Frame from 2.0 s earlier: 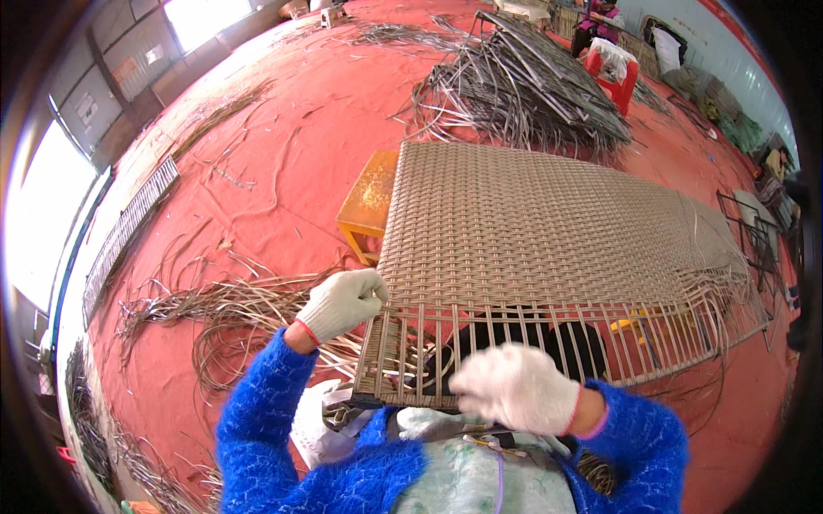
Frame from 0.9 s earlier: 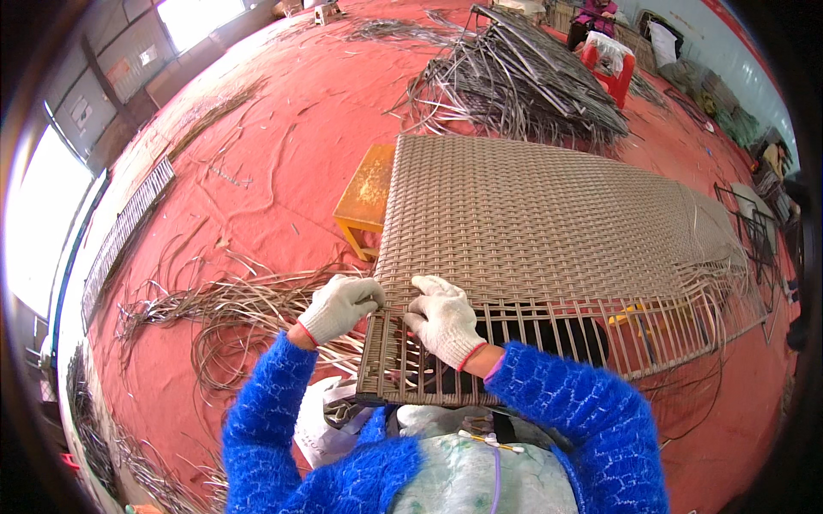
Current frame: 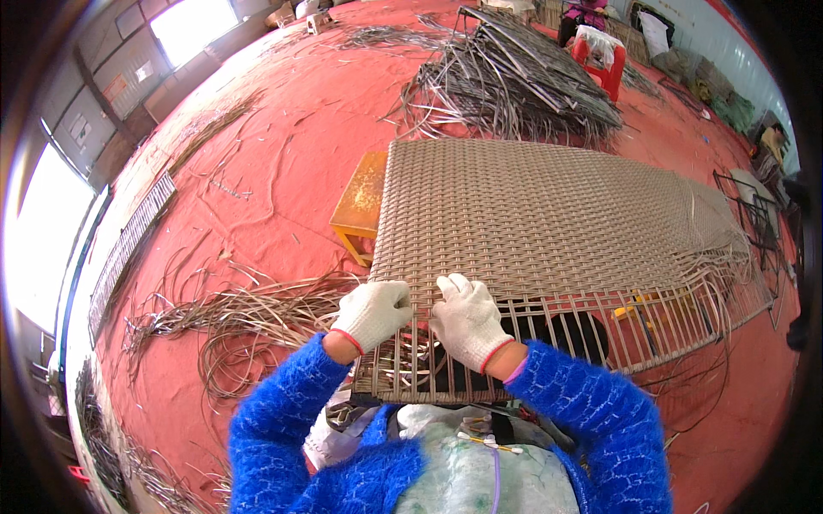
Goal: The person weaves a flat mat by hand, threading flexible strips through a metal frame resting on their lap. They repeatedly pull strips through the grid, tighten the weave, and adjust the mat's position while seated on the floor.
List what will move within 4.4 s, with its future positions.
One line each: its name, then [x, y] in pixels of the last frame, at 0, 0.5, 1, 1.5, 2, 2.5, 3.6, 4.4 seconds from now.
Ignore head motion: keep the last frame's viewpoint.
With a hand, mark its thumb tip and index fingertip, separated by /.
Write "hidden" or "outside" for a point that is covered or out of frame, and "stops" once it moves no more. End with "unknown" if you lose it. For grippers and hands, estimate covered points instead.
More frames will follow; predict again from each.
woven rattan panel on metal frame: [540, 251] [547, 250] [559, 257] [557, 257] [557, 254] [560, 260] [563, 258] [568, 261]
tan weaving strip: [422, 306] [426, 314] [457, 300] [452, 309] [455, 309] [481, 299] [489, 308] [532, 289]
left hand: [409, 311]/[400, 309] [417, 316]/[411, 311] [443, 300]/[447, 294] [441, 310]/[428, 304] [449, 317]/[437, 313] [469, 309]/[470, 300] [486, 314]/[477, 307] [534, 287]/[525, 285]
right hand: [430, 322]/[441, 316] [434, 313]/[439, 309] [464, 316]/[475, 313] [465, 322]/[475, 319] [461, 320]/[467, 317] [485, 302]/[495, 298] [496, 313]/[500, 313] [528, 308]/[532, 309]

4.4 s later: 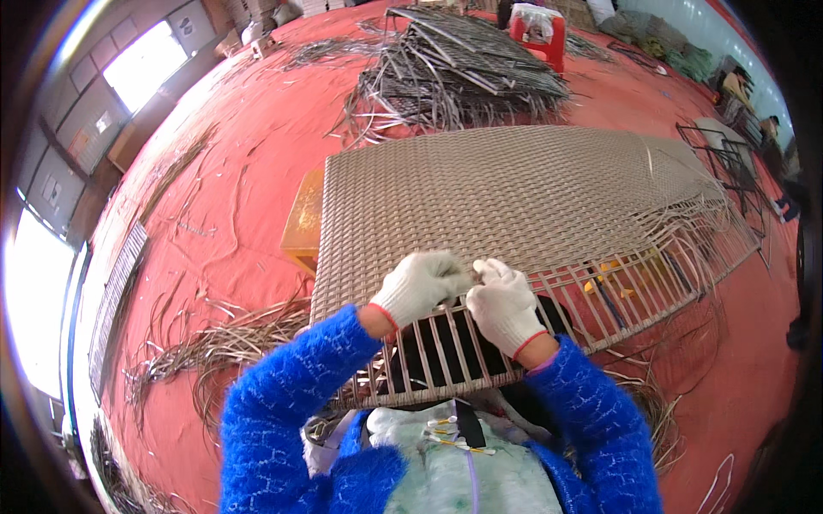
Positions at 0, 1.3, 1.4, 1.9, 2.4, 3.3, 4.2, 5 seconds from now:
woven rattan panel on metal frame: [504, 244] [548, 232] [532, 234] [521, 234] [521, 235] [513, 233] [525, 234] [523, 234]
tan weaving strip: [471, 280] [452, 292] [447, 299] [464, 296] [493, 281] [497, 283] [521, 269] [518, 284]
left hand: [467, 278]/[460, 277] [441, 308]/[436, 300] [434, 309]/[431, 305] [454, 304]/[454, 294] [484, 281]/[486, 274] [495, 294]/[485, 290] [511, 278]/[505, 274] [511, 292]/[501, 288]
right hand: [472, 299]/[479, 300] [460, 295]/[466, 293] [462, 300]/[467, 297] [469, 293]/[476, 289] [499, 296]/[505, 293] [498, 295]/[503, 291] [529, 282]/[535, 283] [524, 290]/[527, 290]

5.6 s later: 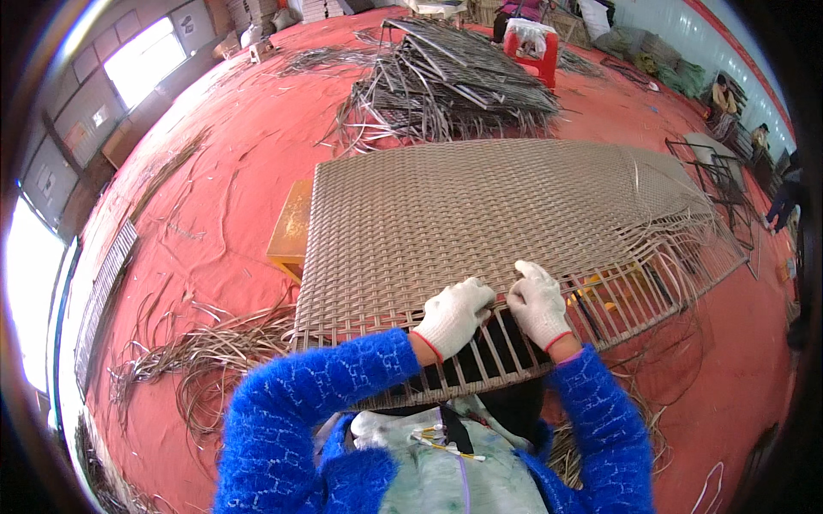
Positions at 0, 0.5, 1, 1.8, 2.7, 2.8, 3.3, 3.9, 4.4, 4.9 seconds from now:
woven rattan panel on metal frame: [495, 251] [476, 250] [459, 229] [481, 221] [489, 225] [492, 224] [495, 227] [499, 224] stops
tan weaving strip: [502, 297] [516, 293] [456, 272] [468, 246] [442, 278] [451, 270] [478, 265] [477, 268] [476, 272] [486, 264]
left hand: [490, 314]/[490, 303] [424, 408]/[449, 372] [360, 361]/[382, 341] [448, 254]/[454, 245] [431, 276]/[430, 272] [443, 272]/[440, 268] [463, 257]/[460, 258] [462, 266]/[458, 257] [424, 271]/[422, 268] [450, 265]/[454, 258]
right hand: [513, 295]/[516, 295] [529, 288]/[537, 287] [457, 266]/[461, 274] [481, 228]/[478, 236] [455, 282]/[464, 283] [459, 272]/[467, 274] [490, 277]/[498, 279] [499, 264]/[503, 270] [511, 259]/[517, 260] [511, 264]/[517, 264]

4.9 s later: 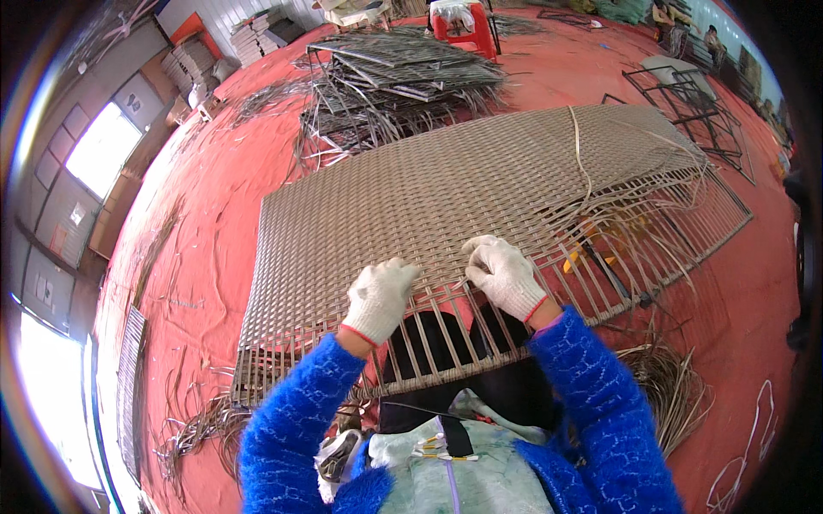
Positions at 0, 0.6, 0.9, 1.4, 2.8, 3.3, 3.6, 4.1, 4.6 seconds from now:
woven rattan panel on metal frame: [453, 234] [461, 228] [460, 226] [511, 200] [479, 220] [478, 224] [479, 227] [478, 223] [483, 222]
tan weaving strip: [445, 278] [474, 266] [486, 256] [468, 279] [531, 240] [510, 265] [510, 258] [541, 239] [537, 251]
left hand: [410, 287]/[414, 279] [466, 270]/[466, 263] [490, 259]/[486, 256] [465, 288]/[451, 287] [530, 243]/[524, 239] [507, 273]/[496, 271] [509, 266]/[499, 263] [533, 243]/[530, 235] [532, 253]/[522, 250]
right hand: [470, 271]/[476, 268] [481, 280]/[489, 281] [483, 280]/[489, 280] [475, 288]/[482, 285] [512, 271]/[519, 271] [511, 275]/[516, 273] [519, 258]/[521, 256] [544, 260]/[550, 260] [541, 259]/[548, 259]

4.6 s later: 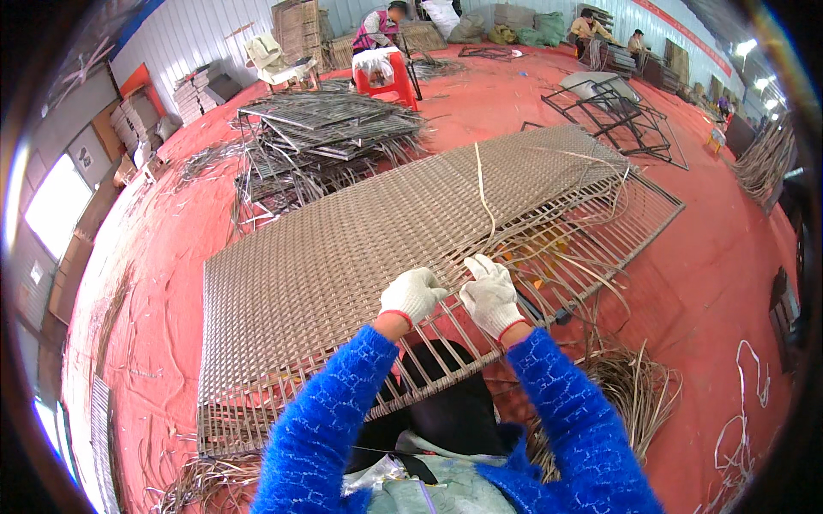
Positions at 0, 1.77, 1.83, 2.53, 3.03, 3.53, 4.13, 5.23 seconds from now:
woven rattan panel on metal frame: [399, 270] [351, 293] [350, 294] [392, 284] [365, 289] [347, 296] [347, 303] [347, 305]
tan weaving strip: [454, 288] [349, 341] [346, 341] [388, 333] [362, 340] [346, 342] [342, 350] [342, 350]
left hand: [447, 291]/[438, 290] [207, 404]/[210, 408] [208, 406]/[210, 410] [200, 406]/[204, 406] [201, 406]/[205, 407] [208, 405]/[211, 406] [209, 403]/[219, 412] [208, 399]/[220, 404]
right hand: [461, 295]/[468, 293] [588, 191]/[587, 194] [587, 195]/[585, 199] [493, 290]/[495, 281] [453, 260]/[457, 266] [569, 181]/[570, 187] [480, 267]/[485, 262] [498, 280]/[497, 275]

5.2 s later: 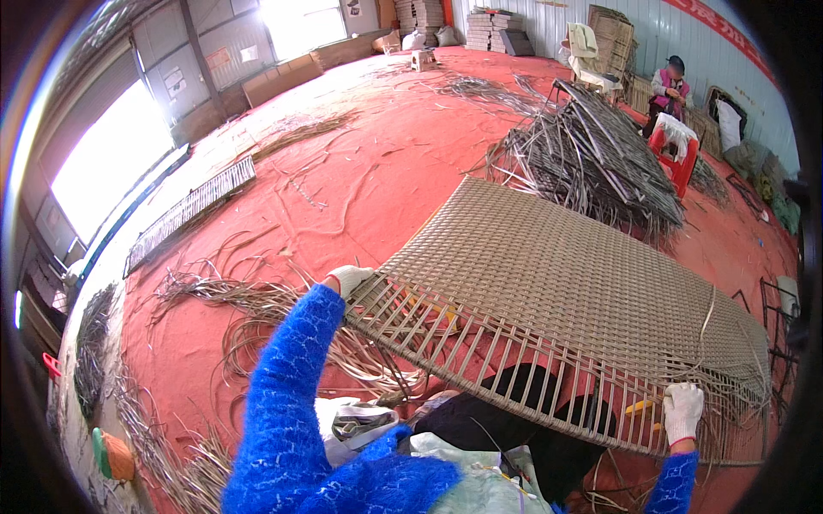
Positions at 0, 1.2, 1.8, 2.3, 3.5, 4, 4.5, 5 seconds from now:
woven rattan panel on metal frame: [579, 321] [538, 336] [540, 343] [543, 332] [620, 348] [623, 347] [614, 341] [585, 334]
tan weaving strip: [540, 348] [505, 382] [495, 377] [500, 375] [590, 387] [597, 386] [584, 384] [553, 376]
left hand: [371, 271]/[377, 283] [372, 337]/[378, 349] [366, 343]/[364, 340] [376, 336]/[373, 334] [371, 312]/[379, 323] [372, 312]/[383, 323] [375, 315]/[383, 326] [374, 325]/[381, 329]
right hand: [665, 401]/[668, 397] [710, 388]/[707, 390] [686, 355]/[682, 355] [678, 344]/[674, 342] [692, 395]/[692, 392] [706, 382]/[705, 384] [717, 370]/[713, 364] [714, 403]/[716, 393]

